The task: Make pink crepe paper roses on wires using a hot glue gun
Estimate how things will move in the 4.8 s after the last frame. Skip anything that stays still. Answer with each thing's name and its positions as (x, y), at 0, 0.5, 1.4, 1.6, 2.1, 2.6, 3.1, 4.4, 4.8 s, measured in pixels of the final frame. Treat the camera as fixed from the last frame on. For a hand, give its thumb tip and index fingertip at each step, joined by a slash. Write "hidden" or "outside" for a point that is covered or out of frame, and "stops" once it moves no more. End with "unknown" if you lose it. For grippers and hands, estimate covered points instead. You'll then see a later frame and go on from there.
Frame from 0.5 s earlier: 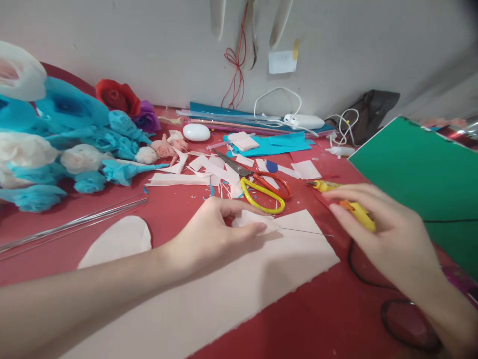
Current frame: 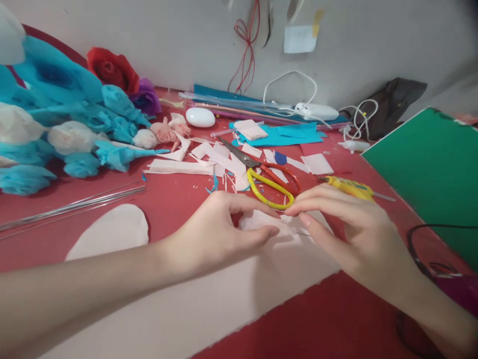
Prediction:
left hand: (276, 226)/(283, 225) (277, 226)/(284, 228) (278, 220)/(277, 226) (278, 220)/(277, 229) (280, 220)/(280, 229) (277, 223)/(283, 220) (277, 224)/(283, 214) (278, 221)/(279, 215) (280, 224)/(281, 220)
right hand: (306, 215)/(293, 221) (303, 221)/(291, 228) (311, 237)/(293, 222) (322, 231)/(301, 216) (322, 228)/(295, 211) (311, 225)/(283, 210) (318, 228)/(286, 213) (310, 217)/(315, 189) (315, 210)/(313, 215)

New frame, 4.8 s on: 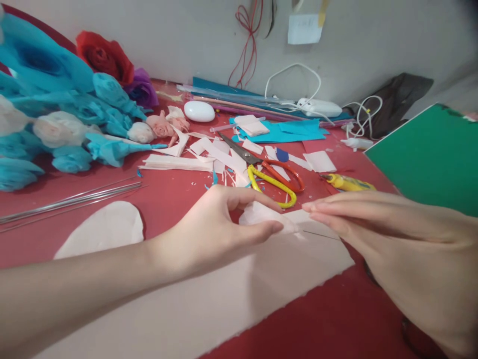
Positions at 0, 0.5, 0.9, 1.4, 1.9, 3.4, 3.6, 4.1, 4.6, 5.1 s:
pink paper rose on a wire: (266, 216) (268, 226) (264, 224) (267, 219) (265, 218) stops
left hand: (283, 223)/(283, 219) (290, 235)/(285, 231) (290, 237)/(289, 238) (287, 227)/(285, 234) (284, 226)/(276, 237) (278, 224)/(275, 225) (277, 225)/(277, 226) (278, 226)/(276, 229) (279, 226)/(270, 231) (282, 228)/(273, 231)
right hand: (321, 209)/(319, 214) (312, 218)/(307, 216) (298, 231)/(289, 233) (308, 230)/(292, 227) (296, 235)/(296, 216) (313, 219)/(315, 189) (309, 214)/(315, 194) (308, 201)/(304, 191) (307, 204)/(302, 191) (302, 198)/(304, 197)

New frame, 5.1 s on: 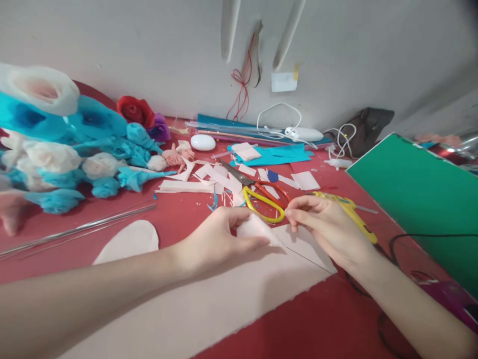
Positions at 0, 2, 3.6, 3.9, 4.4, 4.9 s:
pink paper rose on a wire: (256, 228) (240, 250) (252, 188) (286, 199) (277, 207) (279, 216)
right hand: (284, 214)/(288, 213) (248, 203)/(246, 194) (253, 217)/(255, 214) (274, 189)/(263, 182) (271, 195)/(261, 199) (262, 199)/(256, 206)

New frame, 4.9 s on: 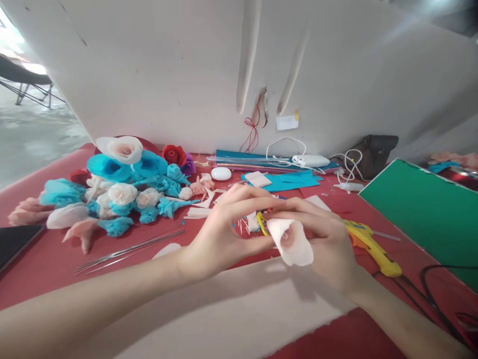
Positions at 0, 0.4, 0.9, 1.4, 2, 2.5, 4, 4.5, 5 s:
pink paper rose on a wire: (291, 240) (291, 239) (292, 244) (295, 229) (291, 239) (293, 249) (244, 226) (229, 247) (229, 247)
pink crepe paper petal: (168, 250) (168, 250) (168, 250) (168, 250) (168, 250) (168, 250) (168, 250) (168, 250) (155, 287)
left hand: (283, 237)/(286, 212) (280, 237)/(293, 229) (286, 244)/(293, 225) (274, 233)/(289, 226) (278, 243)/(295, 240) (279, 250)/(300, 233) (167, 263)/(177, 270) (167, 258)/(169, 267) (168, 262)/(173, 260)
right hand: (276, 226)/(271, 232) (272, 231)/(269, 231) (277, 227)/(269, 230) (275, 229)/(266, 231) (270, 235)/(273, 250) (272, 234)/(260, 241) (246, 256)/(244, 275) (232, 275)/(229, 290) (232, 275)/(229, 289)

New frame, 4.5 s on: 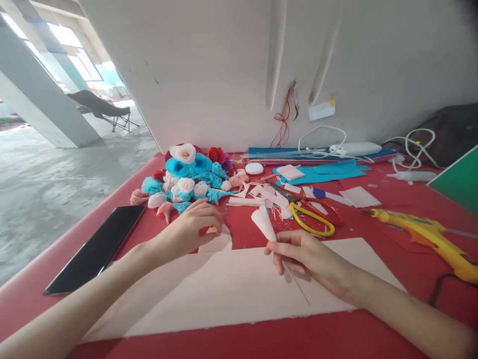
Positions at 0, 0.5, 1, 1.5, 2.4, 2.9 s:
pink paper rose on a wire: (264, 224) (265, 225) (272, 212) (303, 257) (318, 197) (321, 202)
pink crepe paper petal: (217, 241) (217, 239) (213, 231) (265, 212) (299, 169) (309, 177)
left hand: (218, 230)/(219, 236) (219, 232)/(222, 232) (216, 212)/(214, 218) (270, 189)/(274, 189) (308, 189)/(320, 223) (311, 213)/(327, 232)
right hand: (269, 244)/(266, 257) (268, 244)/(266, 257) (278, 232)/(275, 245) (285, 244)/(284, 247) (296, 220)/(289, 231) (297, 226)/(290, 239)

